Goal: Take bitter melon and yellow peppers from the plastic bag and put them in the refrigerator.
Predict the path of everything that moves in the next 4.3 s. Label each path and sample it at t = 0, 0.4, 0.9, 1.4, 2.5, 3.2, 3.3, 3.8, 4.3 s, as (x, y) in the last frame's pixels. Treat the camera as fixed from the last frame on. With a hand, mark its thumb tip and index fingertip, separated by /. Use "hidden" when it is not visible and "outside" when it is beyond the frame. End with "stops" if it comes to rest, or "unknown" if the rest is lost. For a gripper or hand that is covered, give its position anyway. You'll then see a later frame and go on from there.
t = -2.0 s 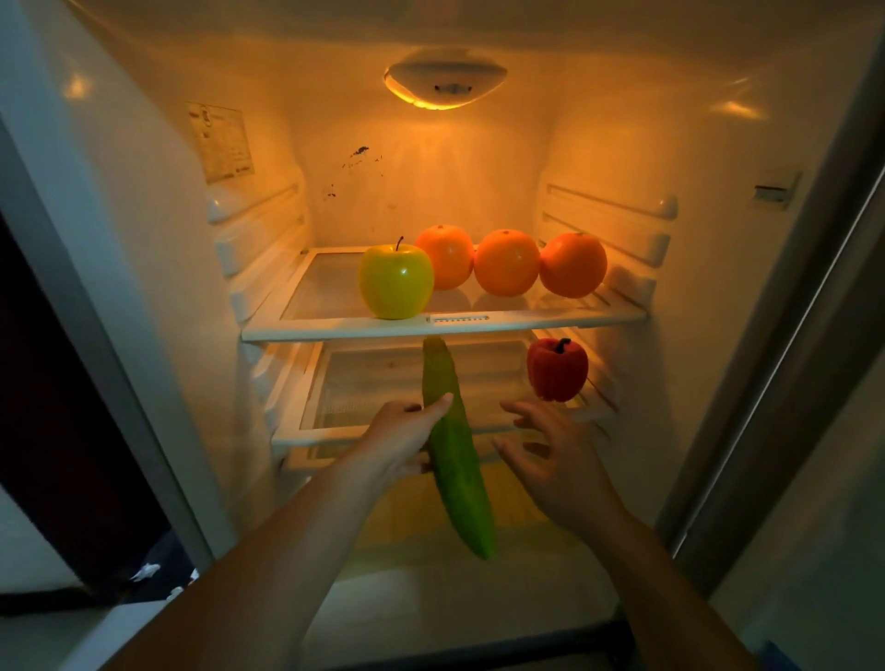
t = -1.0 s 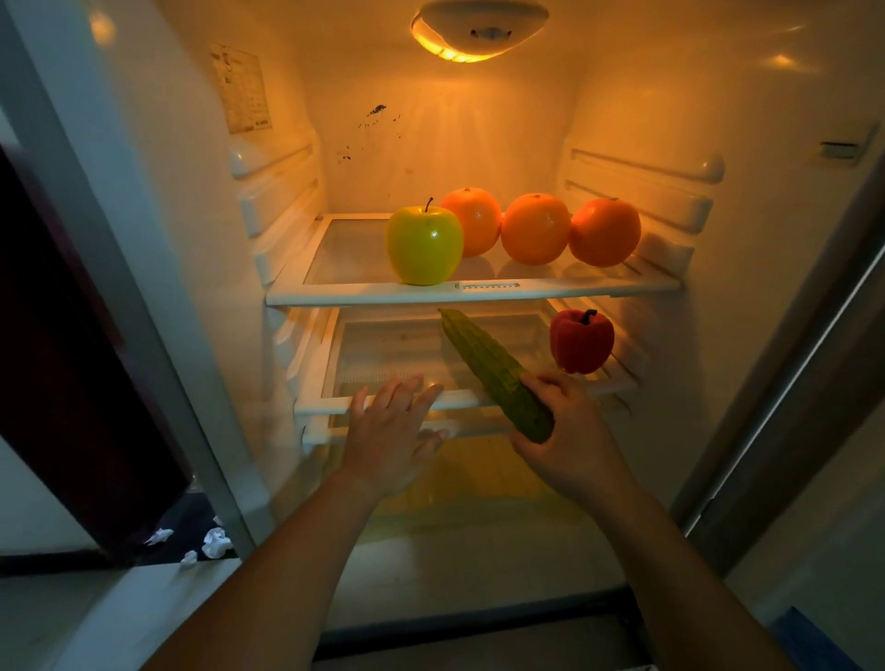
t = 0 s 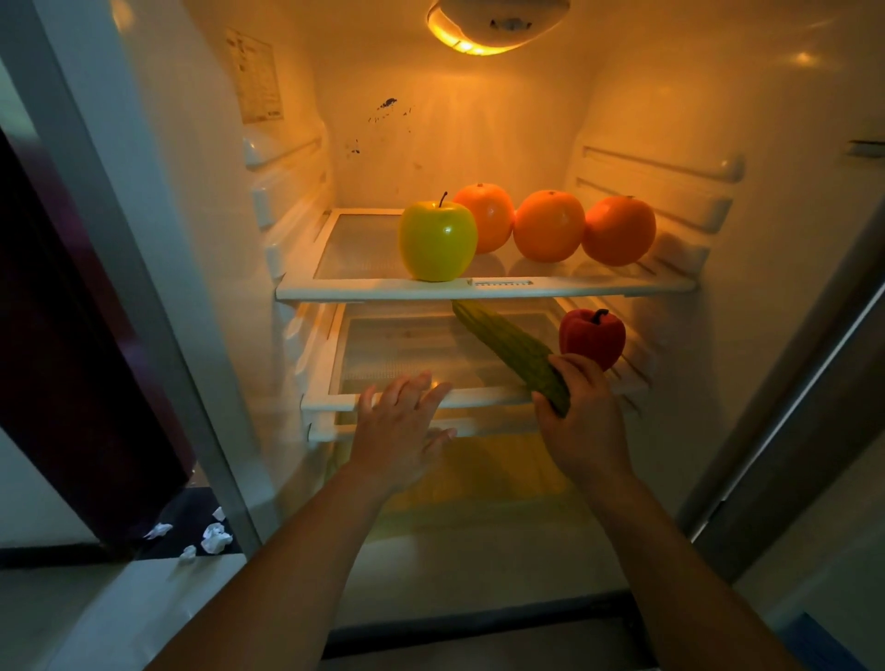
green bitter melon: (516, 353) (527, 352) (533, 340) (538, 354) stops
yellow-green apple: (438, 241) (438, 241) (438, 241) (438, 241) (423, 212) (414, 225) (412, 224) (407, 218) (462, 213)
orange: (483, 217) (483, 217) (483, 217) (483, 217) (483, 217) (477, 214) (477, 217) (493, 229) (596, 236)
left hand: (453, 427)/(449, 381) (453, 427)/(449, 380) (459, 434)/(449, 382) (443, 287)/(442, 261) (444, 237)/(414, 171) (435, 247)/(406, 185) (430, 247)/(403, 183) (430, 238)/(397, 179) (484, 235)/(455, 172)
right hand: (537, 391)/(552, 352) (542, 395)/(560, 360) (548, 387)/(562, 349) (558, 291)/(584, 254) (536, 239)/(544, 179) (462, 236)/(465, 164) (467, 242)/(465, 174) (493, 258)/(488, 181) (588, 274)/(600, 194)

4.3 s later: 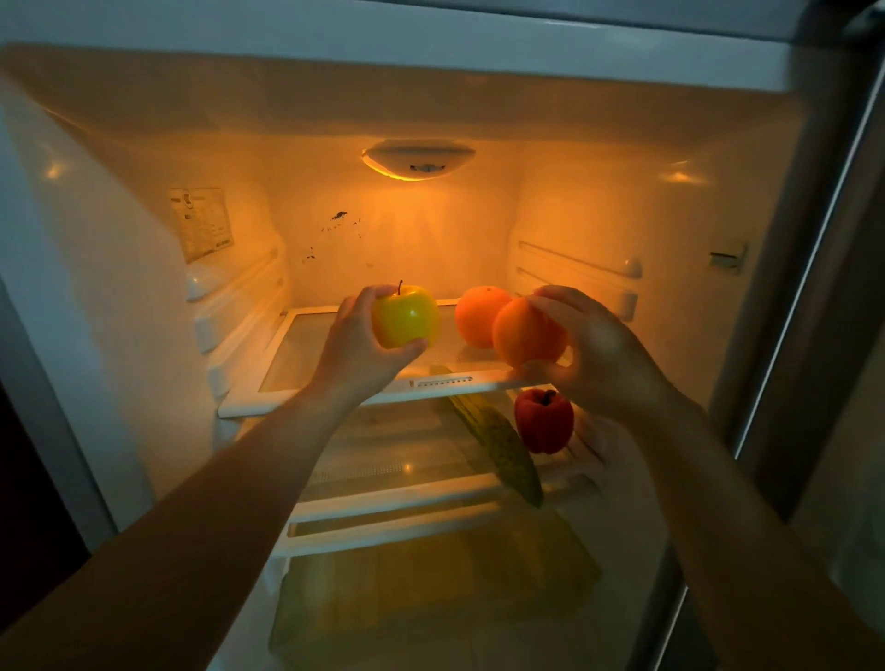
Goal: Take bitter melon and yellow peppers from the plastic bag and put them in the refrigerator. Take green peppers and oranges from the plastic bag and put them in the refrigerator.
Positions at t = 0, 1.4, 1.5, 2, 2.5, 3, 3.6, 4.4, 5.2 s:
yellow-green apple: (405, 318) (432, 327) (430, 328) (430, 328) (430, 328) hidden hidden hidden hidden
orange: (530, 332) (486, 314) (486, 314) (486, 314) (486, 314) hidden hidden hidden hidden
left hand: (426, 339)/(395, 285) (442, 338)/(416, 289) (446, 342)/(413, 282) (416, 418)/(406, 360) outside unknown
right hand: (525, 370)/(526, 298) (527, 353)/(534, 302) (530, 355)/(537, 304) (501, 442)/(507, 387) outside unknown

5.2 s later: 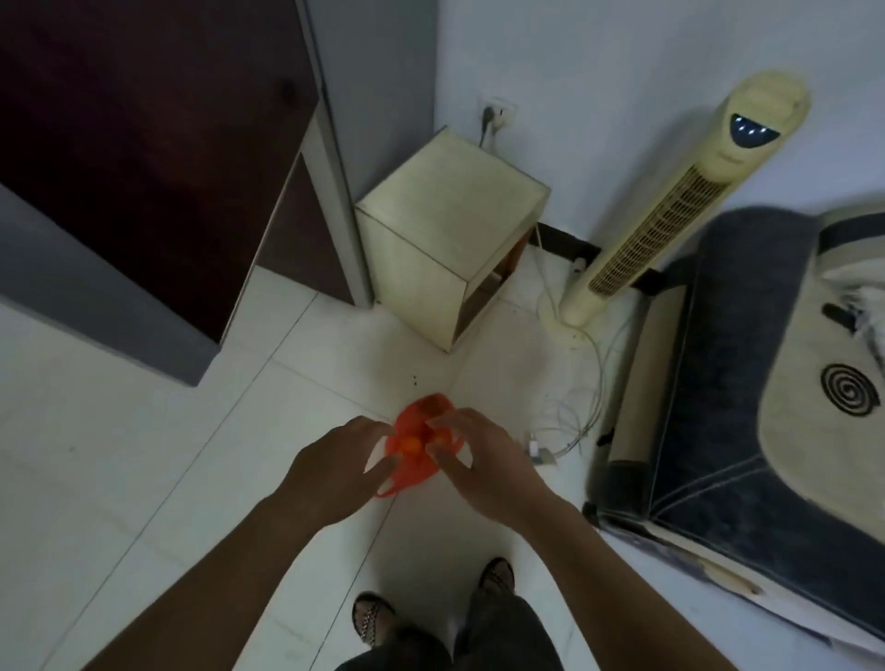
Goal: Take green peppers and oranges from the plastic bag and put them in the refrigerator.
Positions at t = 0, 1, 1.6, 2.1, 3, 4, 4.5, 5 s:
orange: (411, 447) (411, 447) (411, 447) (411, 447) (411, 447) (407, 458) (393, 456) (386, 460)
red plastic bag: (419, 443) (416, 452) (408, 474) (407, 466) stops
left hand: (401, 450)/(399, 425) (414, 443)/(409, 419) (398, 463)/(397, 443) (392, 478)/(386, 449) (401, 472)/(393, 444) (410, 470)/(401, 440) (398, 469)/(388, 439) (391, 473)/(381, 442)
right hand: (432, 443)/(426, 426) (424, 420)/(424, 403) (418, 436)/(416, 427) (419, 450)/(414, 434) (431, 452)/(418, 431) (430, 455)/(420, 430) (431, 462)/(421, 434) (425, 459)/(413, 429)

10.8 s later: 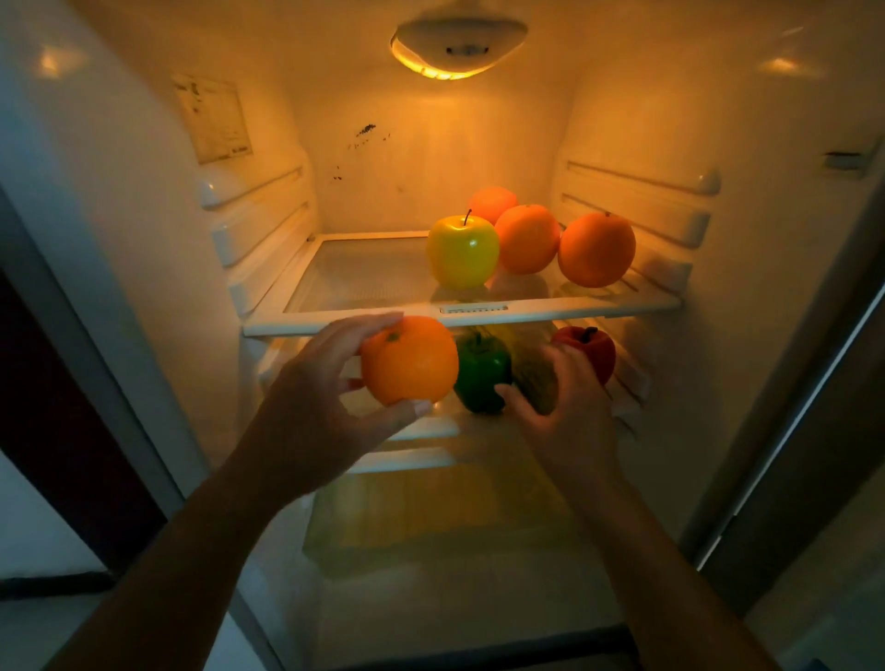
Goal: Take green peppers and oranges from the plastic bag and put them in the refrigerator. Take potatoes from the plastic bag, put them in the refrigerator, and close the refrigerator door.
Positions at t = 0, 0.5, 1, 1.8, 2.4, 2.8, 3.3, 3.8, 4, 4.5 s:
orange: (409, 362) (511, 256) (543, 253) (531, 264) (531, 266) (531, 266) (531, 266) hidden hidden hidden
left hand: (423, 416)/(403, 316) (519, 293)/(510, 212) (522, 259)/(510, 191) (475, 275)/(448, 206) (471, 274)/(431, 201) (441, 355)/(416, 279) outside outside unknown

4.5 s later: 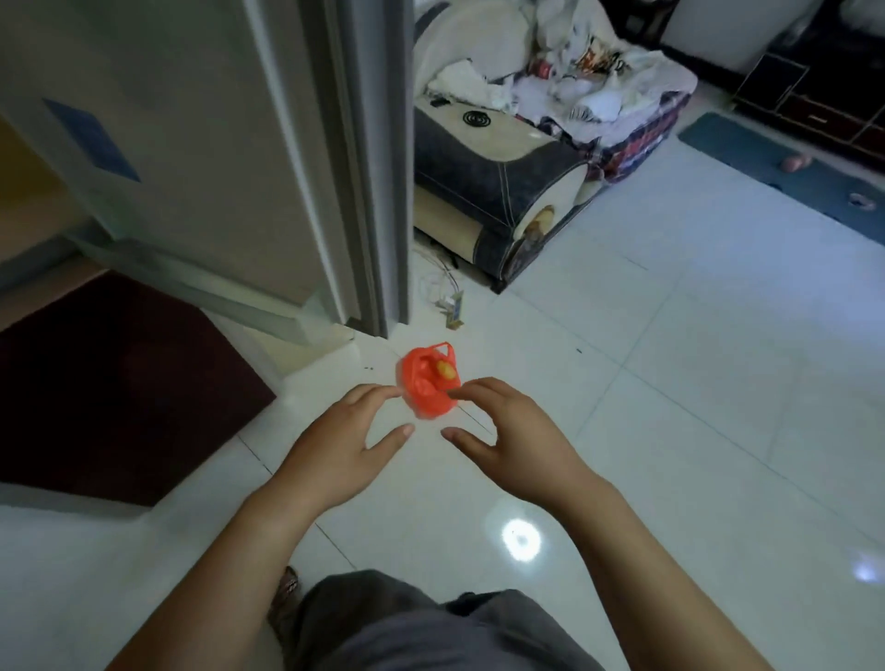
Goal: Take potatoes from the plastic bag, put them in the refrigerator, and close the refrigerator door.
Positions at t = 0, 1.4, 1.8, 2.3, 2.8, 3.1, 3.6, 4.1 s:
left hand: (411, 421)/(406, 382) (484, 266)/(462, 269) (439, 344)/(422, 342) (451, 386)/(437, 384) (454, 394)/(440, 391) (454, 393)/(439, 390) (439, 380)/(423, 378) (437, 390)/(422, 392)
right hand: (442, 430)/(444, 391) (511, 255)/(493, 256) (464, 329)/(451, 327) (448, 368)/(439, 369) (454, 375)/(435, 369) (455, 376)/(434, 370) (452, 364)/(431, 353) (452, 363)/(432, 352)

